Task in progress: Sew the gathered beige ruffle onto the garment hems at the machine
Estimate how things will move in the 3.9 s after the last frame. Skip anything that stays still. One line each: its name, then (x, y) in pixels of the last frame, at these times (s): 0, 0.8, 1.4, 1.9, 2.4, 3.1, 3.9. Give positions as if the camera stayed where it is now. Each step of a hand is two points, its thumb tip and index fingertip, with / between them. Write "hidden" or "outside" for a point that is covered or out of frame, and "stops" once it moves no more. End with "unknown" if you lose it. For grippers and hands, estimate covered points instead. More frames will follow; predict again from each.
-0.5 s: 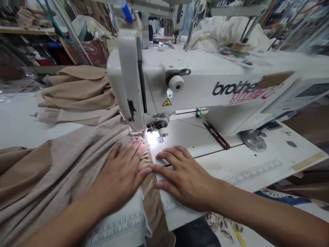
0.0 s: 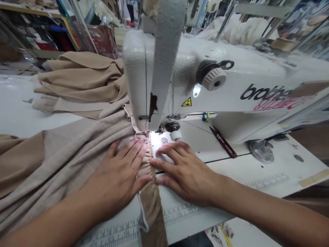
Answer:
gathered beige ruffle strip: (150, 189) (149, 185) (147, 189) (146, 222) outside hidden (149, 190)
beige garment with pale lining: (62, 161) (71, 159) (60, 150) outside outside stops
left hand: (152, 176)/(147, 150) (153, 171)/(149, 148) (141, 156)/(138, 133) (90, 232)/(95, 190) outside (111, 227)/(148, 236) outside
right hand: (156, 181)/(150, 163) (155, 164)/(147, 147) (171, 161)/(164, 151) outside/(159, 236) outside unknown

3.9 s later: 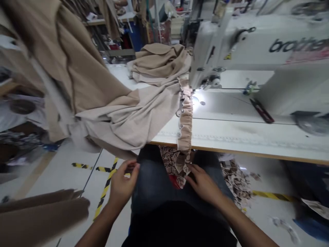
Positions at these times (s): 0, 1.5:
gathered beige ruffle strip: (186, 130) (181, 124)
left hand: (139, 164)/(135, 162) (106, 62)/(104, 73)
right hand: (183, 175)/(182, 172) (132, 115)/(133, 122)

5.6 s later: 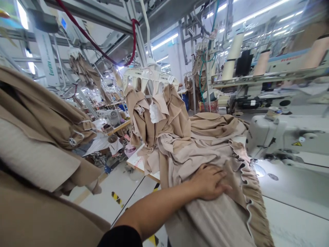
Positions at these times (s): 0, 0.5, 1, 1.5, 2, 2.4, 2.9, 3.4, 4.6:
gathered beige ruffle strip: (254, 202) (254, 202) (254, 202) (254, 202) (254, 202) (254, 202) (254, 202) (261, 203) (269, 227)
beige garment with pale lining: (200, 189) (202, 190) (195, 185) (199, 176) (198, 167) (200, 171) (200, 171) (201, 163) (198, 159)
left hand: (233, 190)/(229, 175) (231, 196)/(230, 179) (229, 196)/(225, 177) (228, 160)/(229, 159) (237, 151)/(233, 144) (218, 173)/(224, 168) (240, 166)/(235, 163) (245, 182)/(241, 176) (250, 185)/(246, 175)

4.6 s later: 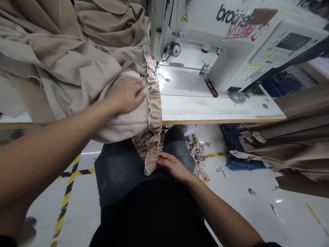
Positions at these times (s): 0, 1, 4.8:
gathered beige ruffle strip: (155, 117) (155, 105) (161, 94)
beige garment with pale lining: (87, 79) (82, 82) (97, 65)
left hand: (147, 94)/(146, 88) (140, 87)/(139, 80) (140, 104)/(142, 100)
right hand: (155, 161)/(151, 158) (154, 80)/(156, 84) (159, 134)/(157, 128)

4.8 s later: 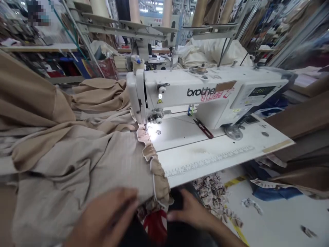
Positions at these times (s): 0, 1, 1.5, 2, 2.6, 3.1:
gathered beige ruffle strip: (156, 168) (148, 182) (153, 179) (151, 169) (150, 167) (151, 162)
beige garment with pale lining: (82, 168) (69, 185) (84, 171) (94, 162) (93, 158) (99, 153)
left hand: (133, 195)/(135, 184) (156, 210)/(167, 206) unknown
right hand: (163, 220)/(160, 196) (156, 167)/(149, 148) (169, 199)/(155, 179) (162, 184)/(153, 171) (160, 180)/(152, 169) (156, 163)/(151, 156)

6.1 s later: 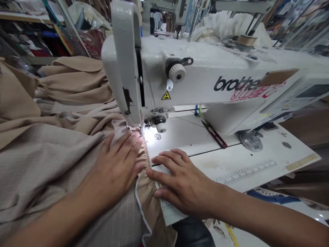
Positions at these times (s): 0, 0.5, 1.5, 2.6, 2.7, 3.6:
gathered beige ruffle strip: (148, 189) (148, 183) (145, 192) (146, 155) (146, 153) (146, 177)
beige garment with pale lining: (59, 172) (64, 166) (30, 193) (63, 174) (64, 172) (65, 159)
left hand: (144, 161)/(143, 141) (142, 152)/(141, 136) (143, 169)/(147, 173) (147, 177)/(153, 170) (149, 176)/(154, 170) (149, 162)/(144, 142)
right hand: (154, 192)/(146, 171) (150, 173)/(140, 154) (161, 140)/(157, 143) (162, 146)/(151, 139) (157, 156)/(144, 150) (150, 159)/(142, 147)

